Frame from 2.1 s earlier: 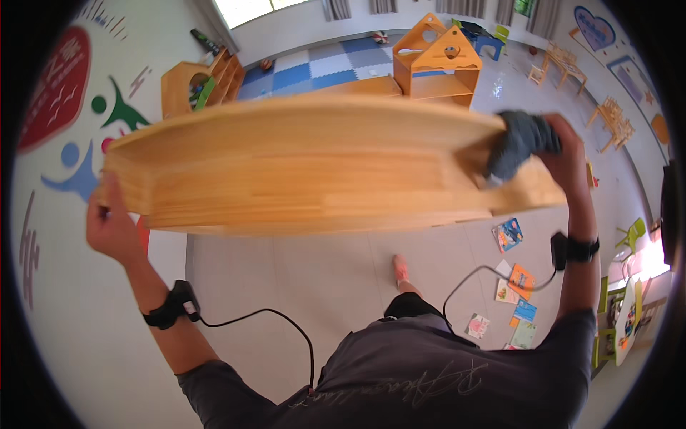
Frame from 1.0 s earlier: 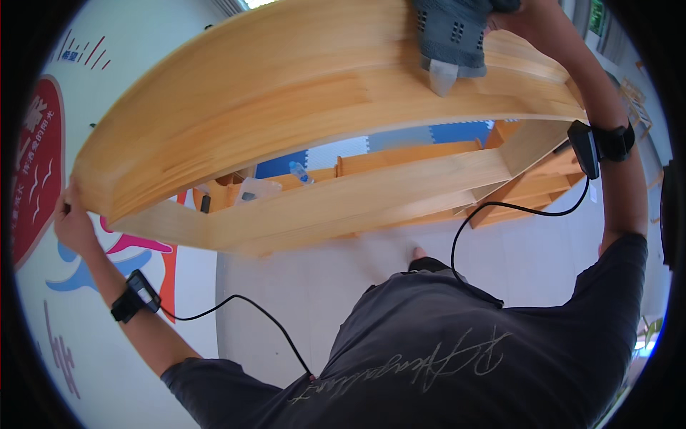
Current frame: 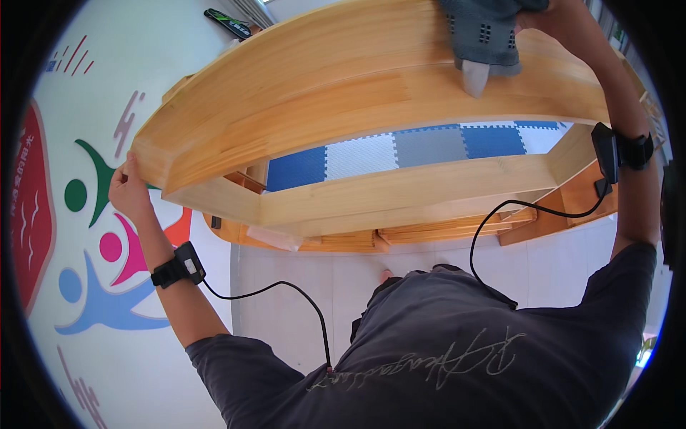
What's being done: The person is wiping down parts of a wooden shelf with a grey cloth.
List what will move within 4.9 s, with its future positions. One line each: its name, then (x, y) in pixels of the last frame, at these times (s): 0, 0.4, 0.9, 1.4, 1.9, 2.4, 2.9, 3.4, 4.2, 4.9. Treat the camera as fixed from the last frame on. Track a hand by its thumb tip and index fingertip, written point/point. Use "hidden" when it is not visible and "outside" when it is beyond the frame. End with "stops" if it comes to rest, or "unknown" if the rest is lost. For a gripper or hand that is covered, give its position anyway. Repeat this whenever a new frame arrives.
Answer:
light wooden bookshelf: (359, 134) (317, 127) (355, 123) (396, 126) (401, 125) (370, 132) (342, 144) (361, 127) (351, 123) (309, 145)
grey cloth: (485, 34) (487, 30) (491, 8) (602, 149) (503, 156) (497, 153) (298, 190) (285, 200) (446, 168) (279, 208)
left hand: (131, 150)/(135, 159) (140, 133)/(132, 113) (209, 111)/(171, 84) (207, 101)/(179, 80) (197, 106)/(176, 82) (201, 102)/(176, 77) (209, 98)/(183, 75) (202, 100)/(182, 77) (196, 111)/(177, 89) (197, 113)/(178, 94)
right hand: (510, 25)/outside (504, 10)/outside outside (647, 156)/(648, 140) (517, 146)/(520, 127) (498, 144)/(508, 125) (304, 188)/(295, 173) (283, 191)/(280, 190) (457, 159)/(460, 141) (268, 202)/(267, 182)

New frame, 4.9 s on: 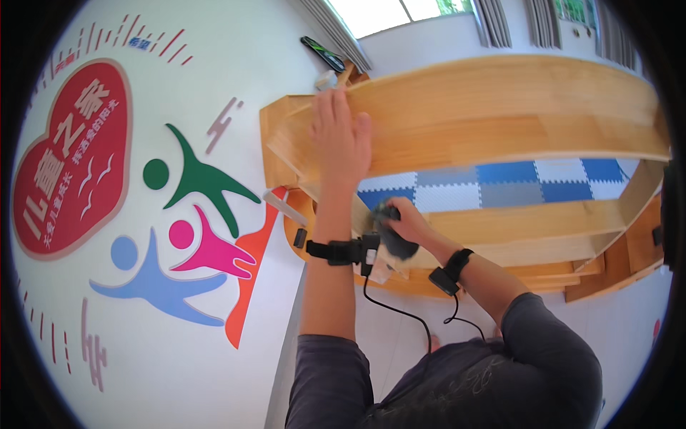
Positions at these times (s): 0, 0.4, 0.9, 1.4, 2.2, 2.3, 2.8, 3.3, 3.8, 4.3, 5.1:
light wooden bookshelf: (472, 172) (468, 168) (424, 185) (463, 172) (465, 172) (472, 169) (470, 170) (509, 166) (510, 156) (514, 160) (519, 165)
grey cloth: (393, 231) (342, 201) (370, 216) (361, 198) (373, 225) (374, 223) (374, 223) (452, 225) (564, 212) (590, 210) (615, 317)
left hand: (364, 111)/(339, 86) (341, 102)/(330, 76) (328, 87)/(319, 73) (340, 108)/(330, 83) (368, 122)/(340, 83) (371, 119)/(340, 84) (366, 117)/(342, 85) (351, 122)/(332, 83) (349, 115)/(328, 82) (338, 120)/(317, 89) (336, 118)/(315, 88)
right hand: (384, 223)/(385, 203) (341, 213)/(343, 187) (376, 210)/(373, 204) (368, 166)/(354, 157) (380, 229)/(374, 216) (380, 221)/(375, 206) (377, 231)/(369, 216) (472, 231)/(463, 223) (546, 230)/(564, 190) (593, 205)/(596, 198) (626, 294)/(628, 297)

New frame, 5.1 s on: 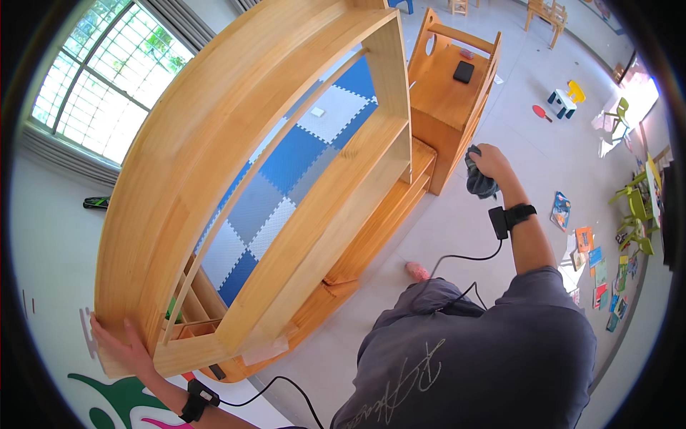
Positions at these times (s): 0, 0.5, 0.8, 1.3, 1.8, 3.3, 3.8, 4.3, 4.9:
light wooden bookshelf: (257, 193) (258, 184) (227, 249) (208, 272) (206, 267) (207, 286) (219, 259) (241, 219) (247, 205)
grey cloth: (479, 175) (348, 138) (357, 154) (252, 273) (223, 291) (249, 234) (297, 185) (372, 90) (360, 100)
left hand: (118, 318)/(91, 311) (120, 318)/(93, 311) (128, 308)/(95, 301) (128, 312)/(96, 308) (127, 316)/(94, 310) (126, 314)/(93, 309) (122, 321)/(93, 312) (125, 330)/(95, 324) (122, 328)/(95, 322)
right hand: (469, 151)/(475, 149) (359, 144)/(353, 127) (349, 153)/(342, 143) (228, 233)/(225, 237) (226, 283)/(201, 264) (211, 246)/(197, 236) (281, 163)/(260, 145) (355, 66)/(354, 39) (362, 77)/(348, 60)

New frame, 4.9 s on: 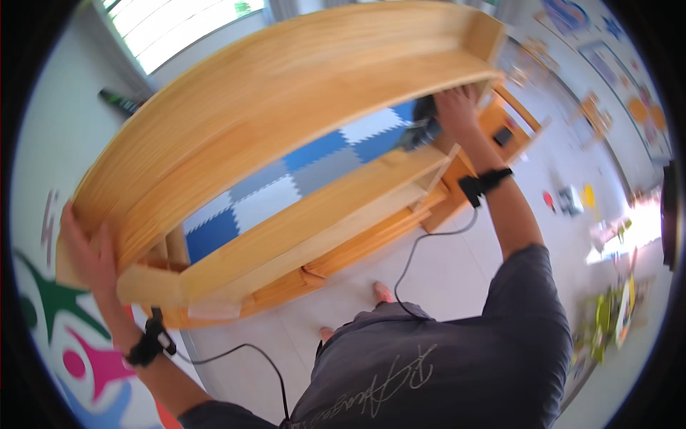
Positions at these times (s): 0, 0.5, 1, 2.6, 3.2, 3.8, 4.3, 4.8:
light wooden bookshelf: (289, 161) (299, 153) (222, 216) (272, 183) (277, 183) (271, 188) (273, 184) (285, 172)
grey cloth: (423, 122) (390, 129) (228, 219) (408, 187) (351, 184) (373, 229) (424, 224) (382, 214)
left hand: (97, 222)/(71, 201) (98, 221)/(70, 199) (113, 223)/(74, 199) (98, 208)/(72, 188) (92, 211)/(68, 193) (91, 206)/(69, 187) (89, 210)/(67, 193) (88, 219)/(65, 204)
right hand: (434, 105)/(431, 85) (375, 107)/(363, 90) (147, 239)/(136, 226) (420, 191)/(410, 167) (349, 202)/(353, 194) (406, 224)/(390, 213) (475, 211)/(460, 202) (400, 184)/(408, 171)

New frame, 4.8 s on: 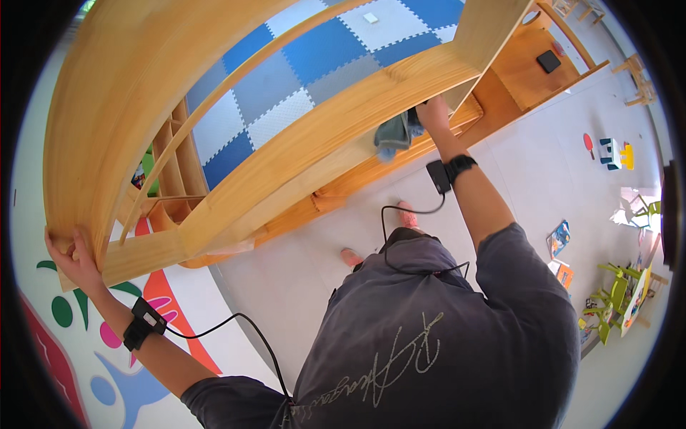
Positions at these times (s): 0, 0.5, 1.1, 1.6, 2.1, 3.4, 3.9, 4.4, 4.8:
light wooden bookshelf: (268, 97) (250, 127) (195, 179) (212, 144) (274, 97) (132, 231) (138, 247) (149, 218) (177, 171)
grey cloth: (397, 132) (398, 138) (268, 217) (286, 203) (421, 123) (264, 211) (301, 259) (222, 252) (236, 230)
left hand: (71, 225)/(50, 223) (69, 232)/(49, 229) (71, 218)/(47, 216) (70, 223)/(46, 219) (71, 233)/(48, 228) (76, 209)/(44, 209) (74, 210)/(44, 207) (75, 210)/(46, 209) (72, 205)/(44, 204)
right hand: (417, 98)/(428, 82) (392, 121)/(409, 93) (265, 207)/(259, 191) (283, 188)/(274, 178) (425, 99)/(423, 89) (235, 214)/(230, 202) (287, 248)/(280, 240) (215, 219)/(216, 213) (232, 222)/(234, 217)

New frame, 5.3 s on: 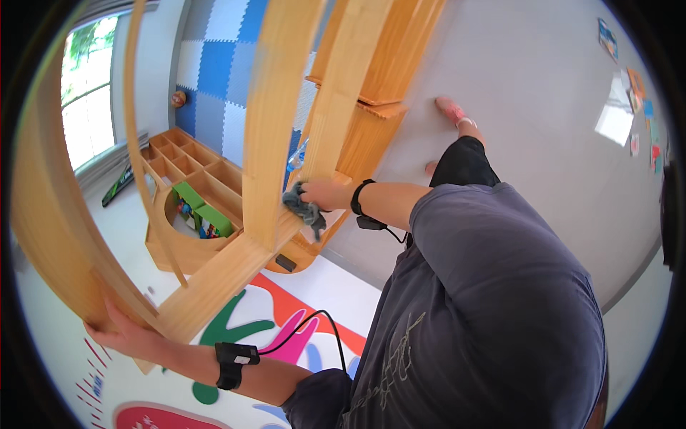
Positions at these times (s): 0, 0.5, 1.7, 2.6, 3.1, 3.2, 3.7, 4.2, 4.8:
light wooden bookshelf: (214, 139) (199, 119) (213, 53) (221, 61) (164, 85) (140, 136) (180, 213) (222, 165) (213, 56)
grey cloth: (304, 207) (289, 210) (329, 8) (353, 11) (363, 13) (366, 14) (325, 150) (320, 164) (345, 41)
left hand: (101, 294)/(86, 313) (98, 300)/(82, 312) (121, 321)/(103, 332) (134, 328)/(114, 338) (115, 293)/(86, 308) (114, 293)/(86, 308) (110, 287)/(80, 311) (96, 278)/(73, 295) (106, 301)/(91, 318)
right hand: (307, 204)/(300, 200) (282, 205)/(279, 200) outside outside outside outside (306, 105)/(302, 111) (322, 154)/(308, 152) (351, 25)/(341, 24)

